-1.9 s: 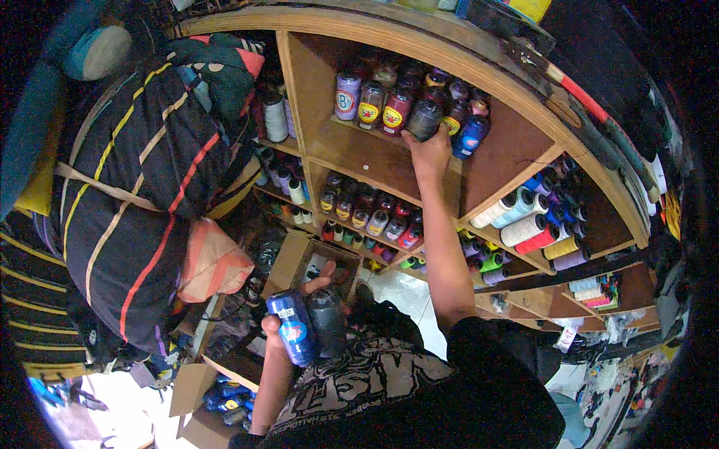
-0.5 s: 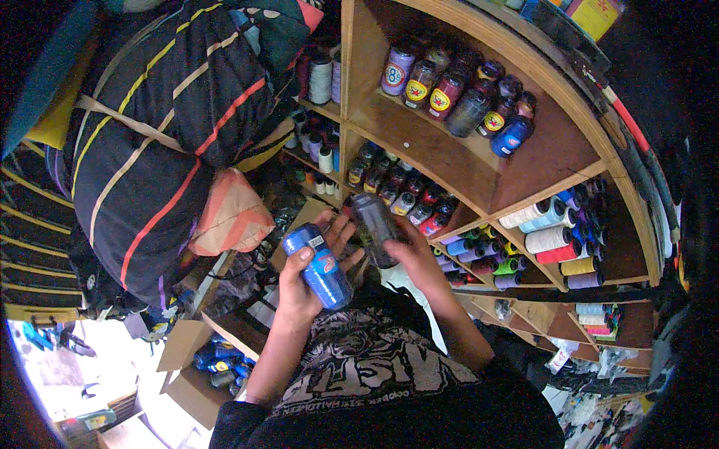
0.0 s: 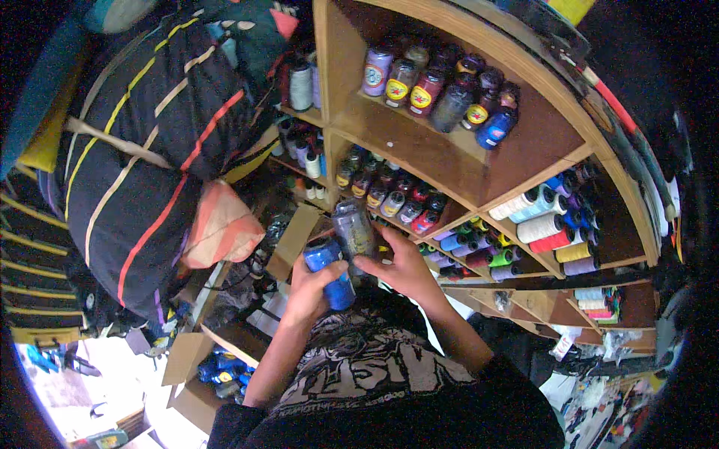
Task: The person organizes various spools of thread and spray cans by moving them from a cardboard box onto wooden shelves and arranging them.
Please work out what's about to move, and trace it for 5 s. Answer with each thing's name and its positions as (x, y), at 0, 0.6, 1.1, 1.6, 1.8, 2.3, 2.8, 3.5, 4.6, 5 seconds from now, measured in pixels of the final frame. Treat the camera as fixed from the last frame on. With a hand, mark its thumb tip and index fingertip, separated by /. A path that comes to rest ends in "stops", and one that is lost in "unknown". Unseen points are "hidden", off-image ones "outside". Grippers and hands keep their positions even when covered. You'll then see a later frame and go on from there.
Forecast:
dark gray thread spool: (356, 233) (475, 147) (480, 125) (476, 115) stops
blue thread spool with blue label: (330, 273) (339, 269) (329, 268) (334, 235) (337, 224) (355, 180) (372, 82) (365, 73) stops
blue thread spool with yellow label: hidden hidden hidden hidden hidden hidden hidden hidden (219, 371) (249, 338)
left hand: (345, 267)/(335, 234) (355, 266)/(345, 223) (343, 261)/(332, 230) (287, 218)/(319, 206) (289, 218)/(312, 201) (330, 237)/(308, 201) (323, 256)/(296, 223) (252, 343)/(248, 334) (243, 379)/(227, 372) (253, 349)/(245, 345)
right hand: (363, 258)/(372, 226) (457, 160)/(475, 150) (464, 136)/(492, 135) (358, 260)/(357, 226) (357, 250)/(363, 212) (372, 180)/(383, 145) (368, 80)/(380, 55) (298, 298)/(293, 286) (252, 356)/(256, 352) (269, 326)/(271, 328)

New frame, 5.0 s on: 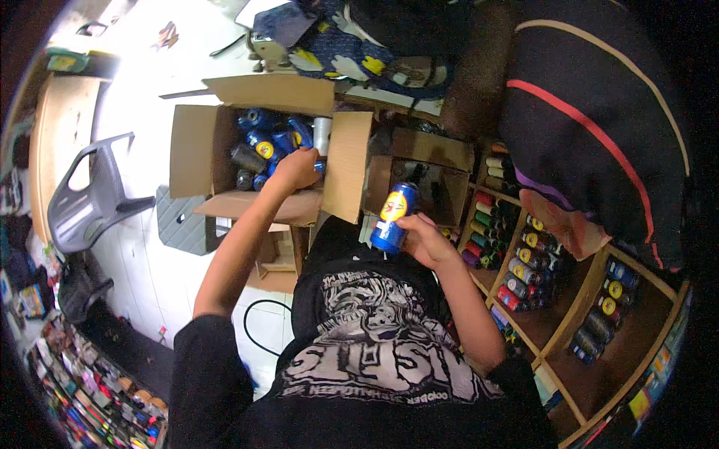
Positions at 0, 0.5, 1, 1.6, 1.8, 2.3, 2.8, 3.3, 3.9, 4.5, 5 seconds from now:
blue thread spool with yellow label: (393, 218) (460, 242) (450, 241) (515, 272) (575, 301) (623, 299) (623, 303) (625, 317) stops
white thread spool: (321, 135) (321, 135) (317, 132) (310, 128) (356, 194) (504, 295) (543, 309) (560, 354) (598, 324) (607, 311) (608, 311)
blue thread spool with yellow label: hidden (322, 174) (321, 146) (286, 153) (321, 212) (488, 303) (532, 320) (556, 353) (574, 356) (557, 350) (555, 354)
left hand: (320, 174)/(317, 160) (318, 184)/(311, 172) (324, 133)/(331, 139) (273, 131)/(288, 136) (277, 171)/(315, 171) (456, 263)/(467, 260) (504, 284)/(503, 275) (548, 311)/(529, 307) (566, 311)/(554, 323) (548, 313)/(540, 303) (550, 323)/(539, 312)
right hand: (399, 220)/(388, 213) (462, 248)/(452, 238) (449, 257)/(444, 232) (492, 266)/(484, 239) (547, 294)/(562, 279) (616, 282)/(619, 295) (603, 281)/(610, 299) (528, 342)/(559, 321) (586, 316)/(581, 316) (597, 297)/(596, 308) (589, 298)/(589, 307)

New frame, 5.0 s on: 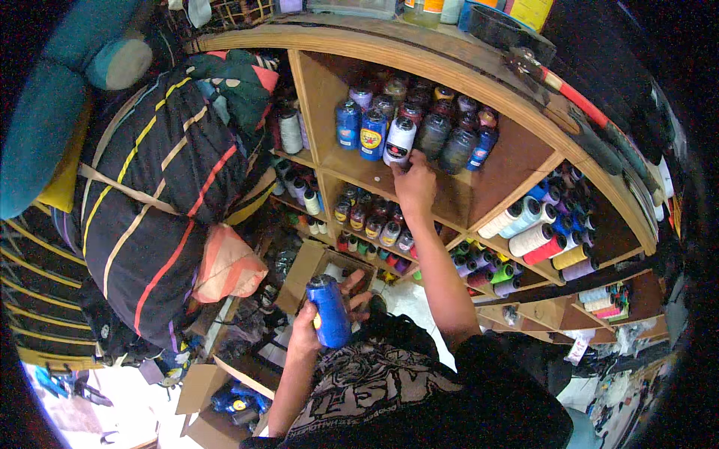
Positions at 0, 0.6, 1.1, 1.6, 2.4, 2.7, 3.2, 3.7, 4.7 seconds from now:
white thread spool: (400, 139) (391, 122) stops
blue thread spool with yellow label: (328, 311) (337, 261) (427, 148) (428, 154) (416, 126) stops
gray thread spool: hidden hidden hidden hidden (247, 411) (247, 411) (236, 401) (231, 358) (255, 358)
blue thread spool with yellow label: hidden hidden hidden hidden hidden hidden hidden (232, 357) (255, 357)
left hand: (309, 306)/(343, 284) (339, 256)/(340, 244) (351, 265)/(345, 244) (346, 280)/(341, 262) (261, 410)/(265, 408) (273, 422)/(272, 419) (240, 436)/(239, 433) (223, 384)/(215, 396) (235, 384)/(217, 384)
right hand: (396, 165)/(411, 158) (348, 292)/(357, 258) (419, 167)/(447, 151) (421, 175)/(441, 162) (255, 392)/(250, 384) (253, 410)/(230, 390) (249, 405)/(231, 389) (231, 358)/(229, 340) (258, 358)/(255, 340)

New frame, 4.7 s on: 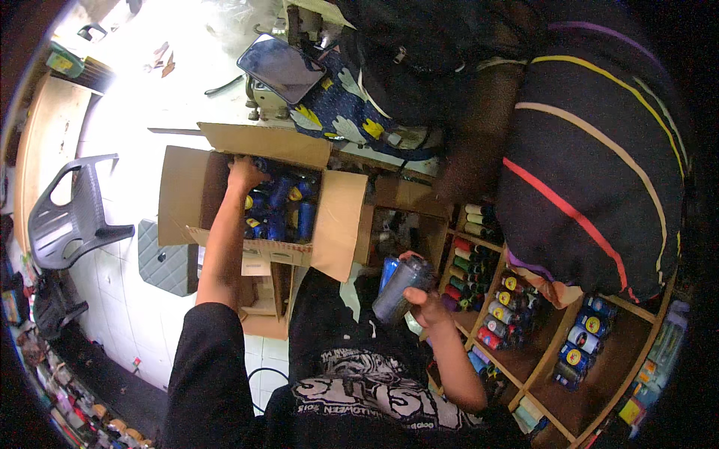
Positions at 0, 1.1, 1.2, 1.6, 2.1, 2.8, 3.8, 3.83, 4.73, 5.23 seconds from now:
gray thread spool: (402, 290) (526, 397) (527, 398) (532, 384) (564, 387) (557, 385) (570, 398) stops
blue thread spool with yellow label: (389, 273) (552, 395) (556, 394) (524, 351) (513, 342) (522, 341) (535, 367) (537, 367) (537, 376) (533, 363)
blue thread spool with yellow label: hidden (485, 340) (490, 354) (503, 335) (486, 328) (493, 331) (512, 369) (519, 369) (540, 393) (566, 374)
blue thread spool with pale label: hidden (430, 356) (439, 367) (453, 347) (438, 335) (444, 341) (461, 368) (463, 368) (474, 373) (468, 363)
left hand: (268, 179)/(253, 151) (473, 320)/(476, 324) (486, 331)/(486, 333) (508, 322)/(499, 309) (486, 297)/(481, 307) (493, 313)/(484, 308) (501, 357)/(489, 338) (501, 357)/(490, 341) (502, 372)/(501, 359) (497, 357)/(496, 346)
right hand: (405, 295)/(404, 259) (519, 407)/(533, 361) (519, 404)/(536, 365) (537, 381)/(534, 362) (551, 390)/(565, 383) (555, 387)/(568, 385) (504, 385)/(518, 370) (504, 383)/(510, 369) (544, 390)/(552, 382) (568, 373)/(573, 376)

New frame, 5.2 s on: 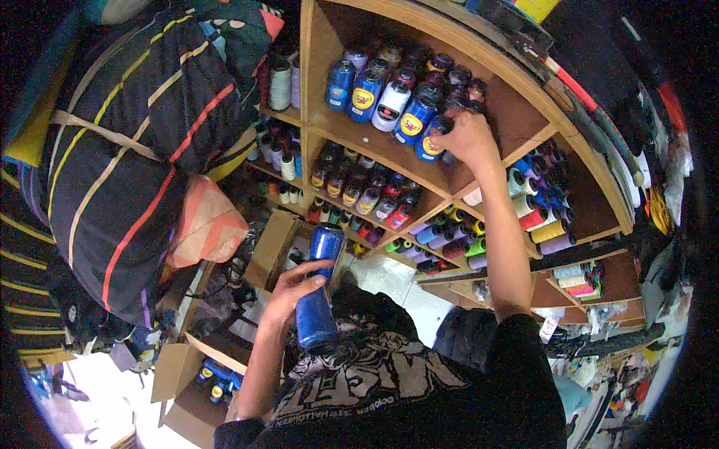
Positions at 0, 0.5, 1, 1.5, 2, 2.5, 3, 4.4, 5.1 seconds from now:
blue thread spool with yellow label: (326, 249) (313, 252) (313, 251) (327, 188) (338, 102) (332, 99) (327, 95) stops
blue thread spool with pale label: (316, 317) (305, 319) (295, 324) (266, 319) (309, 312) (297, 307) (301, 256) (363, 150) (359, 108)
left hand: (324, 281)/(330, 266) (313, 282)/(320, 266) (310, 286)/(323, 266) (261, 278)/(293, 230) (311, 272)/(321, 238) (289, 272)/(296, 249) (264, 232)/(276, 232) (316, 226)/(313, 214) (299, 262)/(295, 252)
right hand: (435, 135)/(450, 120) (438, 141)/(453, 117) (368, 211)/(363, 162) (341, 199)/(340, 181) (335, 121)/(352, 107) (328, 116)/(348, 98) (319, 205)/(320, 179) (350, 171)/(371, 153) (346, 139)/(376, 119)

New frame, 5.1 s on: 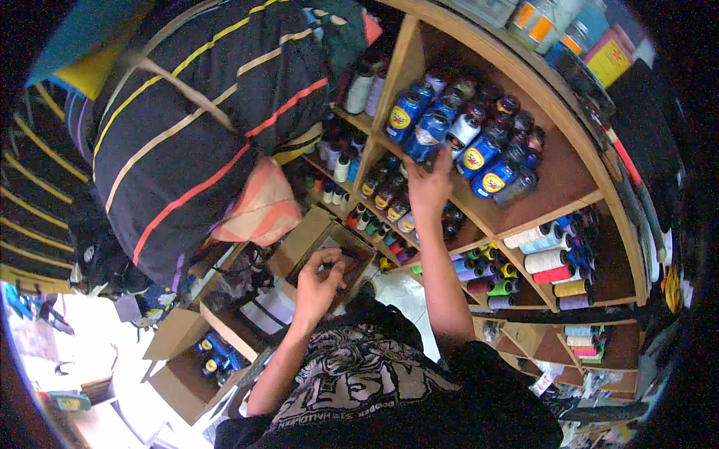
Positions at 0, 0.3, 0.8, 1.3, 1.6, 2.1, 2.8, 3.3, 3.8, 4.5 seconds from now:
blue thread spool with yellow label: hidden hidden hidden hidden hidden hidden (190, 368) (396, 200) (450, 148) (451, 146)
blue thread spool with yellow label: hidden hidden hidden hidden hidden hidden (219, 409) (292, 321) (316, 307) (349, 261)
left hand: (337, 266)/(335, 255) (286, 319)/(285, 319) (229, 360)/(223, 362) (260, 369)/(251, 357) (261, 378)/(254, 354) (254, 372)/(263, 361) (214, 405)/(198, 351) (262, 301)/(286, 277) (293, 281)/(313, 267) (344, 247)/(338, 228)
right hand: (408, 159)/(439, 147) (326, 279)/(325, 271) (235, 359)/(232, 352) (287, 327)/(283, 320) (300, 325)/(297, 317) (308, 319)/(304, 312) (228, 356)/(195, 339) (383, 228)/(398, 206) (430, 159)/(463, 155) (356, 282)/(367, 252)

